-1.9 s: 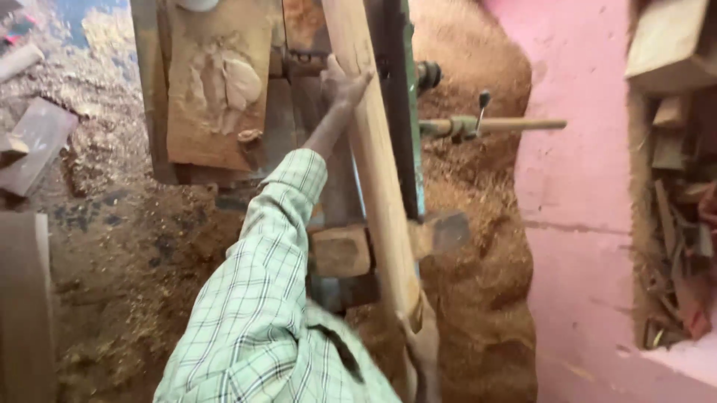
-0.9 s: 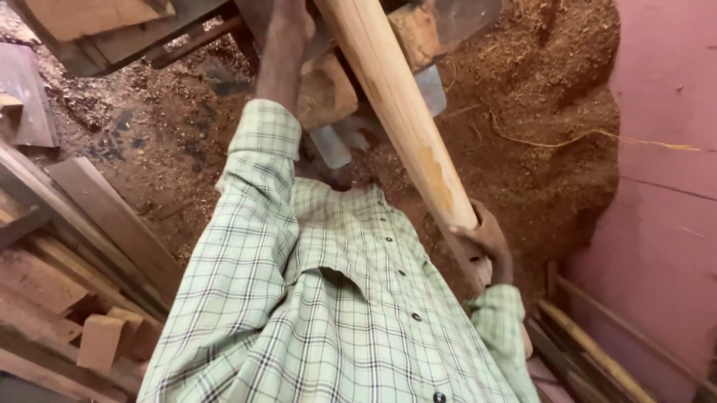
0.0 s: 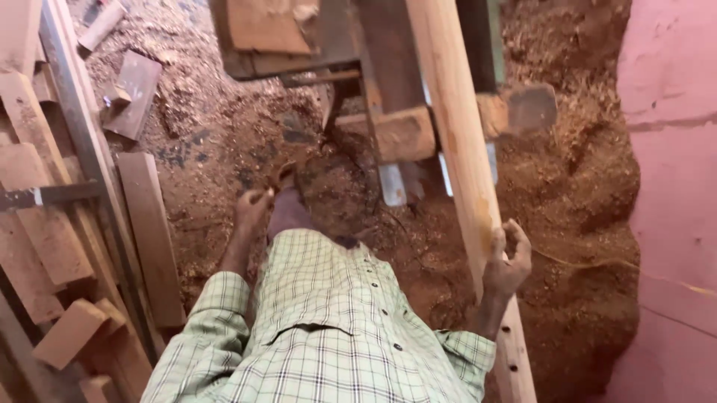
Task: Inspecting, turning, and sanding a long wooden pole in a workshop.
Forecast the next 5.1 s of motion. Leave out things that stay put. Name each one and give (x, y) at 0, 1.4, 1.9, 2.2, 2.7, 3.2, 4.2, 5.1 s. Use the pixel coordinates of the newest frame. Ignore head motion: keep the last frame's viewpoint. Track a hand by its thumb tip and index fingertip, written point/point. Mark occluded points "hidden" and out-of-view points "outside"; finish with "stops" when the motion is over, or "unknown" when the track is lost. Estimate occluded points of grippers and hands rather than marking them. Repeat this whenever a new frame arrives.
long wooden pole: (462, 140) (520, 116) (520, 116) (520, 116) (520, 116) outside outside outside
small flat putty scraper: (308, 27) (461, 92) outside outside outside outside outside outside
left hand: (273, 194)/(267, 194) (176, 58)/(173, 61) outside/(174, 7) outside outside outside outside outside
right hand: (499, 231)/(512, 223) (463, 84)/(465, 84) outside outside outside outside outside outside

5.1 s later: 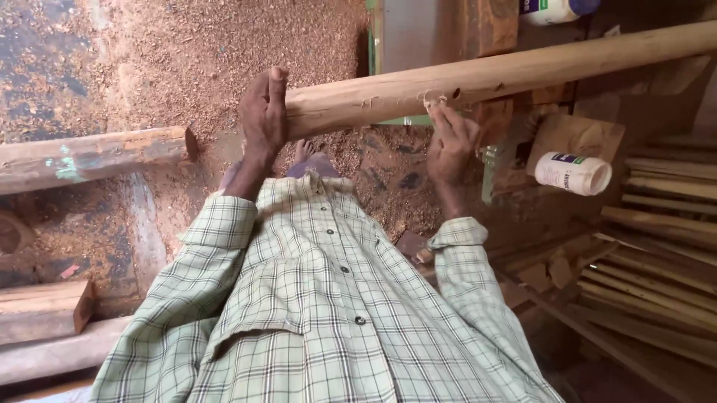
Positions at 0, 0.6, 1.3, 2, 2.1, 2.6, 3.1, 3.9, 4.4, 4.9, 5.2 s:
long wooden pole: (515, 72) (513, 67) (468, 81) (456, 84) (454, 90) (443, 85) (455, 83) (479, 83) (454, 79) (399, 86) (409, 78)
small flat putty scraper: (436, 109) (425, 119) (340, 124) (337, 115) (330, 122) (298, 130) (314, 138) (345, 118) (393, 107) (447, 71) (318, 100)
left hand: (272, 78)/(281, 80) (271, 76)/(281, 82) (255, 84)/(285, 74) (243, 82)/(281, 67) (237, 83)/(278, 66) (238, 78)/(281, 67) (240, 78)/(279, 69) (243, 80)/(282, 75) (241, 71)/(277, 70) (238, 65)/(271, 67) (237, 62)/(272, 64)
right hand: (437, 119)/(435, 104) (439, 121)/(431, 103) (355, 138)/(346, 117) (351, 131)/(341, 113) (343, 132)/(330, 113) (310, 144)/(302, 125) (328, 141)/(314, 126) (342, 127)/(339, 109) (391, 112)/(392, 102) (435, 69)/(433, 84) (335, 90)/(337, 108)

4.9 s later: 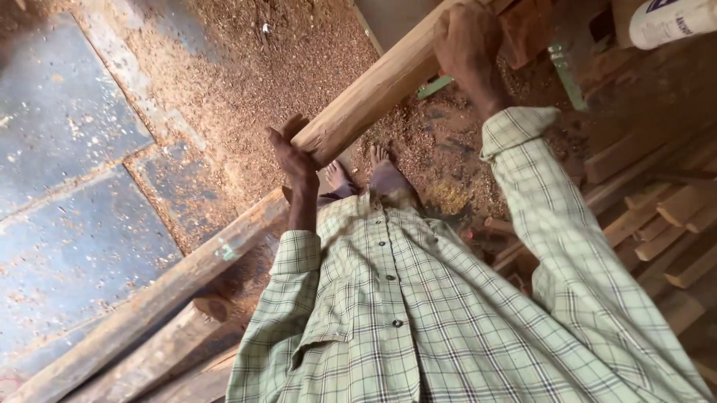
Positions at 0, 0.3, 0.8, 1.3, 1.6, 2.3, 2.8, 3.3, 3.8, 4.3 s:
long wooden pole: (409, 63) (415, 50) (396, 66) (400, 59) (398, 66) (392, 73) (417, 61) (420, 52) (437, 55) (452, 48)
small flat putty scraper: (450, 17) (338, 123) (406, 73) (457, 40) (450, 45) (424, 52) (332, 127) (374, 105) (525, 17) (485, 42)
left hand: (266, 133)/(295, 115) (264, 130)/(295, 111) (264, 131)/(293, 115) (261, 131)/(288, 114) (266, 135)/(292, 113) (259, 130)/(293, 113) (267, 131)/(298, 112) (278, 155)/(274, 125) (264, 152)/(291, 141) (265, 163)/(288, 153)
right hand: (436, 23)/(443, 38) (347, 106)/(357, 121) (401, 68)/(404, 62) (472, 37)/(466, 47) (472, 30)/(457, 43) (445, 33)/(441, 53) (331, 112)/(348, 124) (394, 103)/(392, 109) (536, 36)/(530, 17) (495, 40)/(489, 29)

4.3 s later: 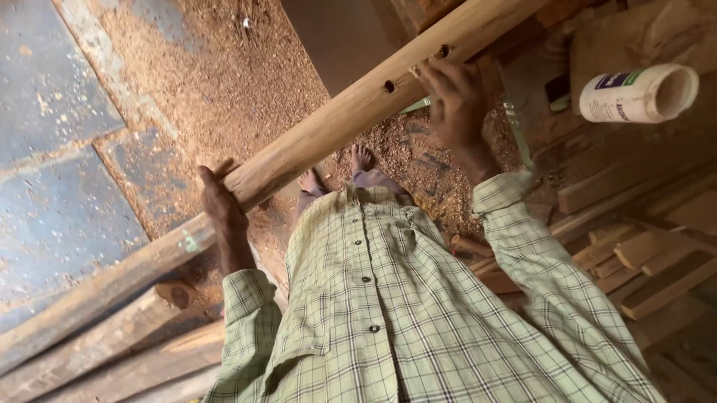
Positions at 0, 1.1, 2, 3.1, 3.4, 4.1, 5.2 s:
long wooden pole: (403, 76) (423, 68) (411, 75) (428, 66) (425, 63) (425, 71) (414, 60)
small flat putty scraper: (422, 78) (426, 84) (421, 79) (480, 51) (475, 53) (519, 33) (470, 48)
left hand: (199, 170)/(232, 160) (177, 198)/(195, 174) (177, 199)/(197, 175) (171, 199)/(197, 174) (169, 192)/(195, 168) (165, 190)/(194, 168) (164, 182)/(193, 163)
right hand: (431, 78)/(427, 66) (420, 102)/(417, 84) (413, 86)/(416, 74) (478, 67)/(477, 43) (476, 69)/(480, 39) (511, 48)/(515, 25) (484, 53)/(479, 29)

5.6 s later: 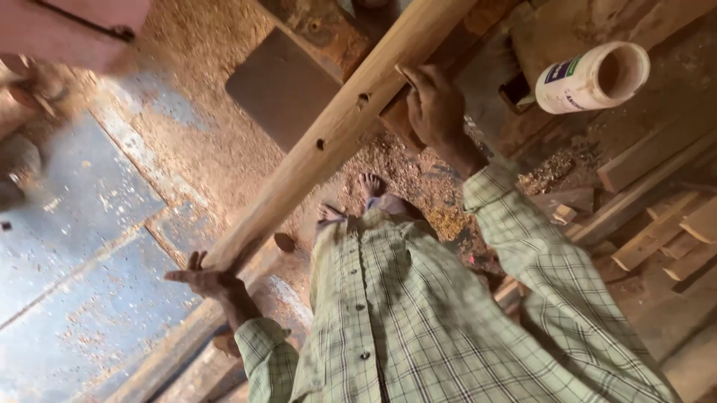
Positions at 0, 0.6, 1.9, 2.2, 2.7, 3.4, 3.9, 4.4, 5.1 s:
long wooden pole: (358, 101) (357, 107) (357, 111) (359, 103) (359, 95) (363, 88) hidden hidden (369, 88)
small flat putty scraper: (404, 75) (463, 6) hidden (428, 49) outside outside outside outside outside
left hand: (168, 283)/(193, 254) (165, 282)/(192, 253) (155, 282)/(186, 255) (154, 276)/(186, 250) (159, 273)/(191, 246) (161, 270)/(191, 242) unknown
right hand: (420, 84)/(407, 62) (455, 18)/outside (476, 13)/outside (437, 41)/(434, 35) (477, 19)/outside outside (489, 2)/outside outside (481, 5)/outside

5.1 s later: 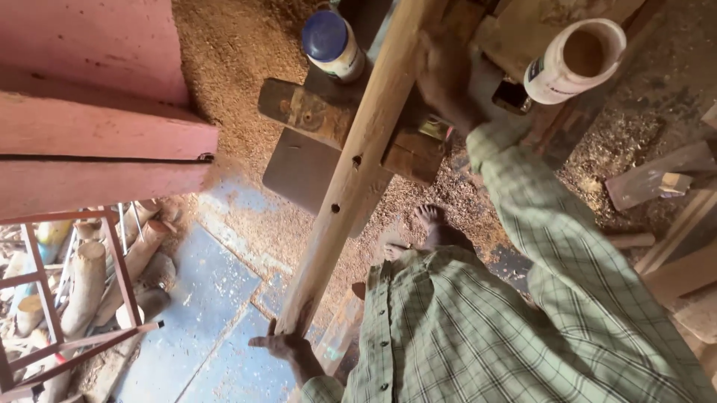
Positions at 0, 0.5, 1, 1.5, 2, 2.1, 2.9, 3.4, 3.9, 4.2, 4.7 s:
long wooden pole: (367, 140) (367, 146) (371, 156) (361, 167) (378, 150) (378, 149) (395, 131) (379, 141) (381, 136) (382, 134) (375, 143)
small flat putty scraper: (423, 39) (406, 77) (389, 112) (357, 166) (375, 111) (371, 143) (381, 134) (401, 100) (382, 105) (392, 87) (413, 83)
left hand: (251, 348)/(269, 324) (246, 357)/(268, 324) (244, 360)/(268, 328) (250, 368)/(268, 334) (256, 374)/(272, 341) (259, 378)/(274, 343) (272, 386)/(286, 349) (280, 380)/(293, 343) (293, 373)/(303, 340) (297, 369)/(303, 343) (298, 367)/(304, 340)

